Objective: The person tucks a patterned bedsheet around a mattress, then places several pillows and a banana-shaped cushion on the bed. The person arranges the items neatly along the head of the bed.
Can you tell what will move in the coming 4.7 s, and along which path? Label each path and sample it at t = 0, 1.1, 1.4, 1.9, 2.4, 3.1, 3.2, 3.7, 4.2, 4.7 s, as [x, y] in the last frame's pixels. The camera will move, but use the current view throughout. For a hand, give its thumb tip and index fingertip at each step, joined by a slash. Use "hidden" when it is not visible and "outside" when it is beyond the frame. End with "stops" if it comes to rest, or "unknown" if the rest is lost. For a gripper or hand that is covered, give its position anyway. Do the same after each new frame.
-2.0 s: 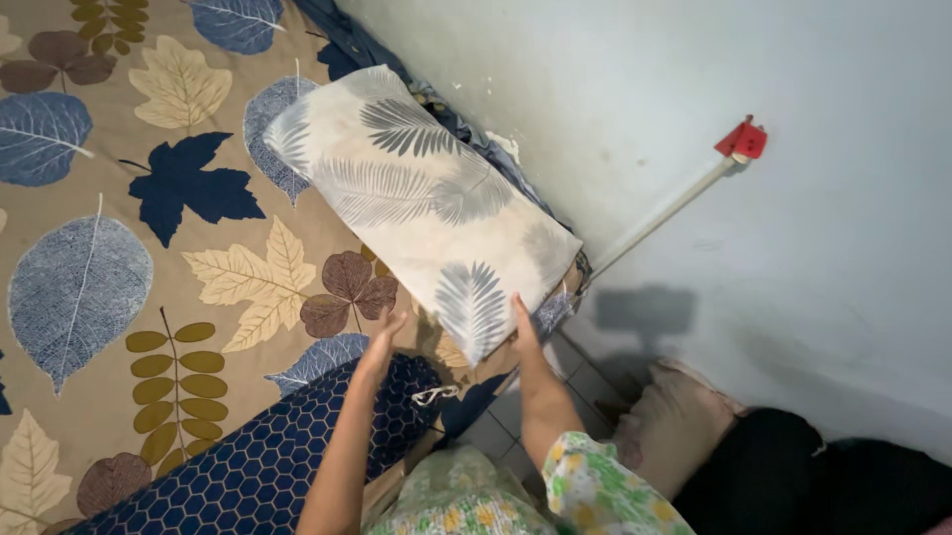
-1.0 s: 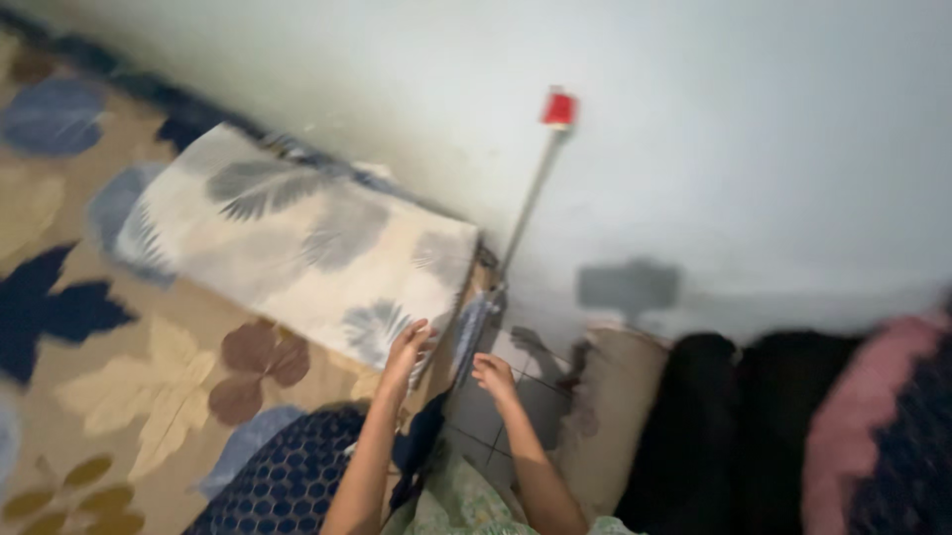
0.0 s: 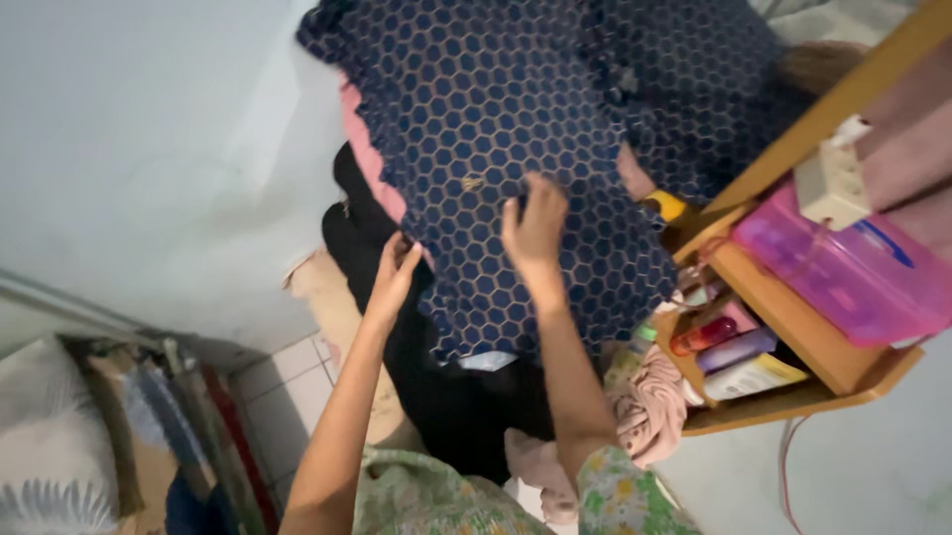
navy hexagon-print pillow: [498, 171] [109, 339] outside outside outside outside outside outside outside outside
left hand: [417, 246]/[404, 231] [38, 434]/[17, 409] outside outside outside outside outside outside outside outside
right hand: [512, 202]/[528, 176] [174, 252]/[250, 232] outside outside outside outside outside outside outside outside

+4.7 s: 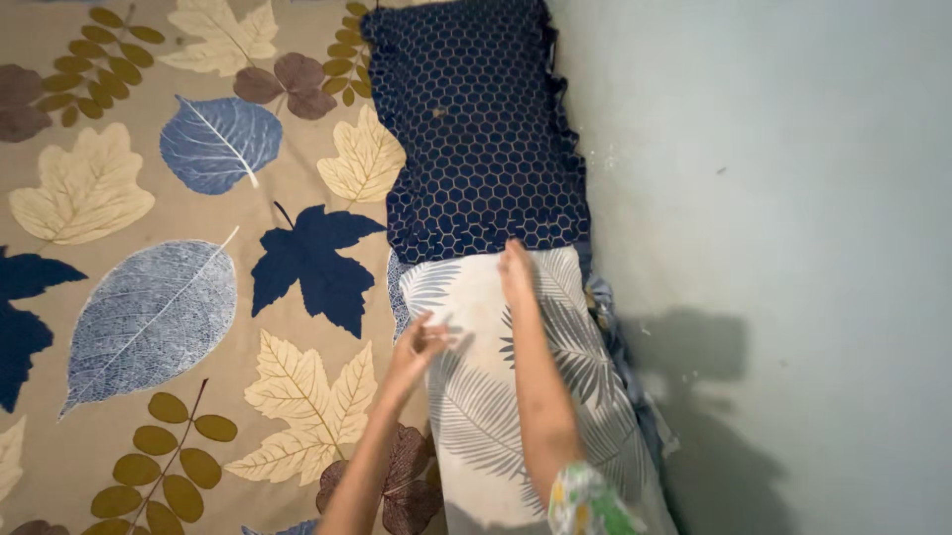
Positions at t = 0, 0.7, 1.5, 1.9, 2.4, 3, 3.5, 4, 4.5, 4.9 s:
left hand: [448, 339]/[433, 312] outside/[508, 519] outside outside outside unknown
right hand: [501, 242]/[502, 239] [547, 519]/[540, 499] outside outside outside unknown

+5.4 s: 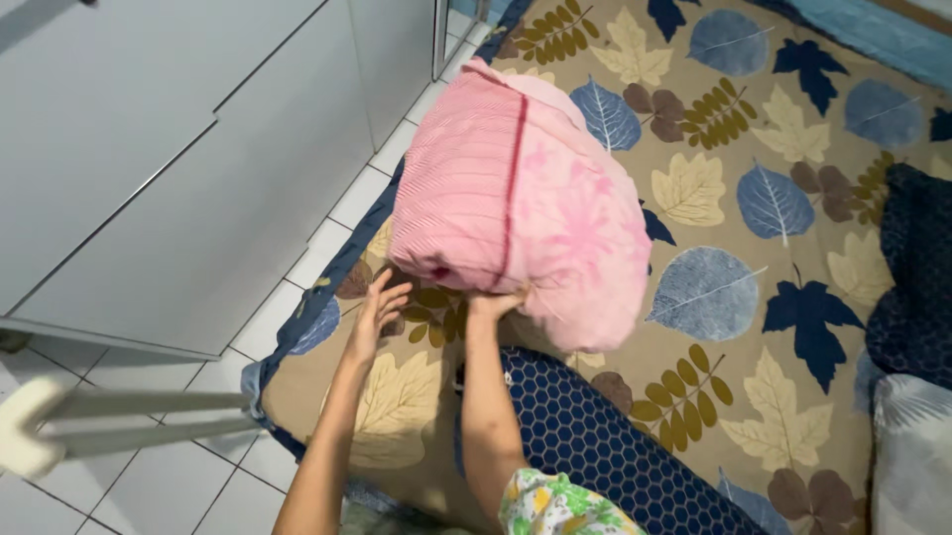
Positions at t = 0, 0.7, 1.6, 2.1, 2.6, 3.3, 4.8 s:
folded pink blanket: [521, 205] [484, 228] stops
navy hexagon-print bolster: [595, 461] [595, 461] [595, 461] [624, 484] [666, 456] [759, 283] [813, 361]
left hand: [369, 289]/[389, 272] [421, 298]/[429, 299] [567, 458]/[543, 454] [564, 428]/[562, 434] [605, 411]/[602, 405] [679, 256]/[683, 261] outside
right hand: [518, 258]/[496, 264] [487, 303]/[474, 306] outside outside outside [878, 350]/[876, 353] outside

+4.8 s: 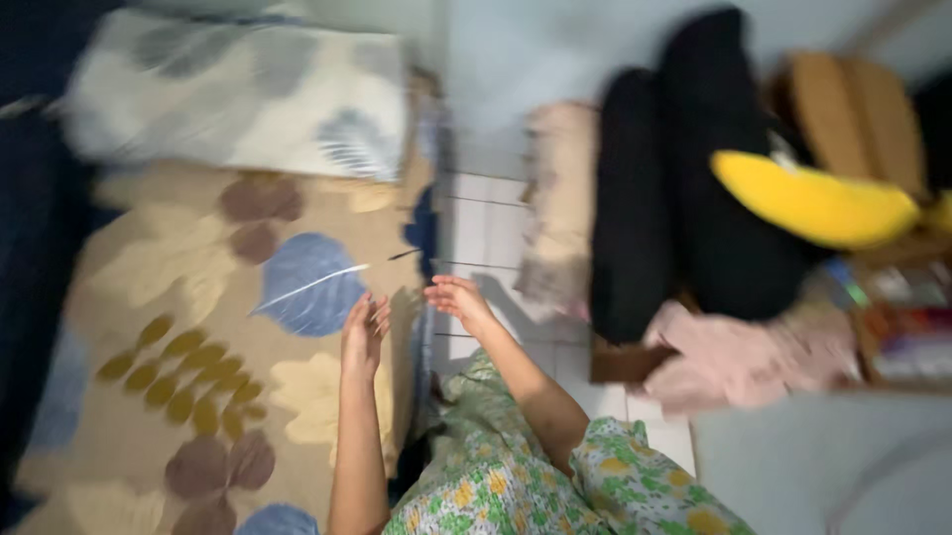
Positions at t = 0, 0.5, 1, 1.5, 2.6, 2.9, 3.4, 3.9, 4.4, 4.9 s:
yellow banana cushion: [815, 201] [815, 201] [867, 182] [851, 170] [820, 164] [670, 183] [486, 219] [380, 279] [367, 279] [290, 191]
black bolster: [721, 171] [721, 171] [721, 171] [715, 156] [677, 157] [536, 213] [363, 347] [326, 356] [318, 356] [326, 269]
left hand: [364, 303]/[370, 294] [534, 276]/[536, 273] [658, 250]/[654, 251] [697, 178]/[689, 195] [689, 171]/[683, 147] [545, 241]/[534, 219] [364, 358]/[351, 333] [281, 439]/[263, 445] [257, 445]/[241, 447] [233, 322]/[250, 310]
right hand: [442, 287]/[436, 281] [640, 269]/[636, 261] [801, 203]/[794, 206] [797, 216]/[792, 209] [803, 211]/[791, 193] [682, 203]/[659, 188] [523, 217]/[496, 205] [404, 281]/[398, 271] [399, 272]/[389, 262] [326, 199]/[320, 196]

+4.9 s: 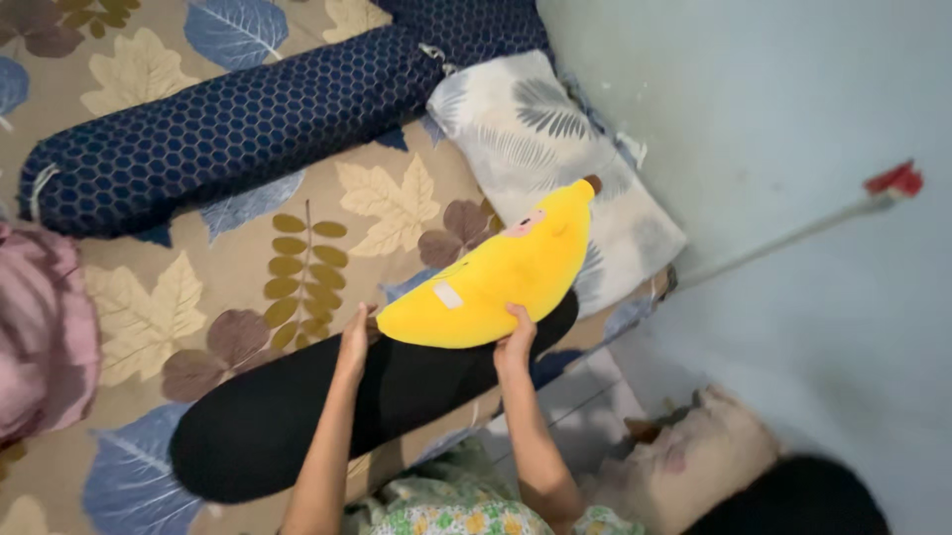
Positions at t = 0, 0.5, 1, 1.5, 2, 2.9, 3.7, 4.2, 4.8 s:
yellow banana cushion: [498, 279] [510, 148] [494, 29] stops
black bolster: [803, 502] [803, 502] [803, 502] [803, 502] [803, 502] [803, 502] outside outside [581, 394]
left hand: [363, 302]/[381, 303] [405, 225]/[394, 220] [410, 178]/[395, 179] [439, 177]/[434, 176] [497, 237]/[496, 233] [606, 471]/[606, 465] outside [639, 522]/[623, 507] [497, 348]/[512, 339]
right hand: [511, 307]/[510, 297] [526, 161]/[529, 156] [494, 56]/[506, 66] [505, 127]/[493, 129] [546, 244]/[536, 243] outside outside outside [646, 459]/[648, 424]

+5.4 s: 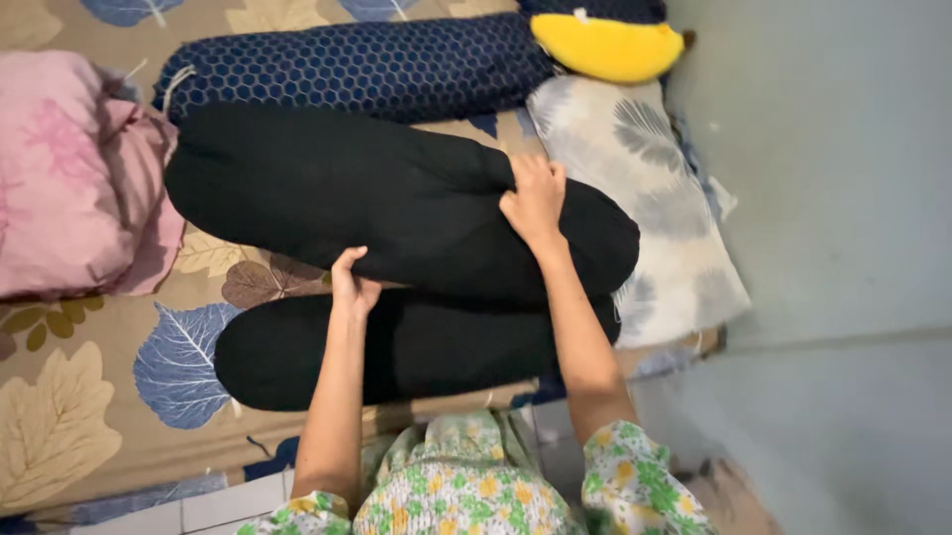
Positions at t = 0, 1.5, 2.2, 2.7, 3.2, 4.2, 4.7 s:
black bolster: [402, 201] outside outside outside outside hidden hidden
left hand: [362, 251]/[373, 241] outside [327, 60]/[311, 54] [443, 192]/[444, 189] [538, 311]/[540, 306] outside outside
right hand: [510, 192]/[507, 162] outside [469, 15]/[479, 33] [462, 188]/[461, 181] [592, 328]/[589, 321] outside outside

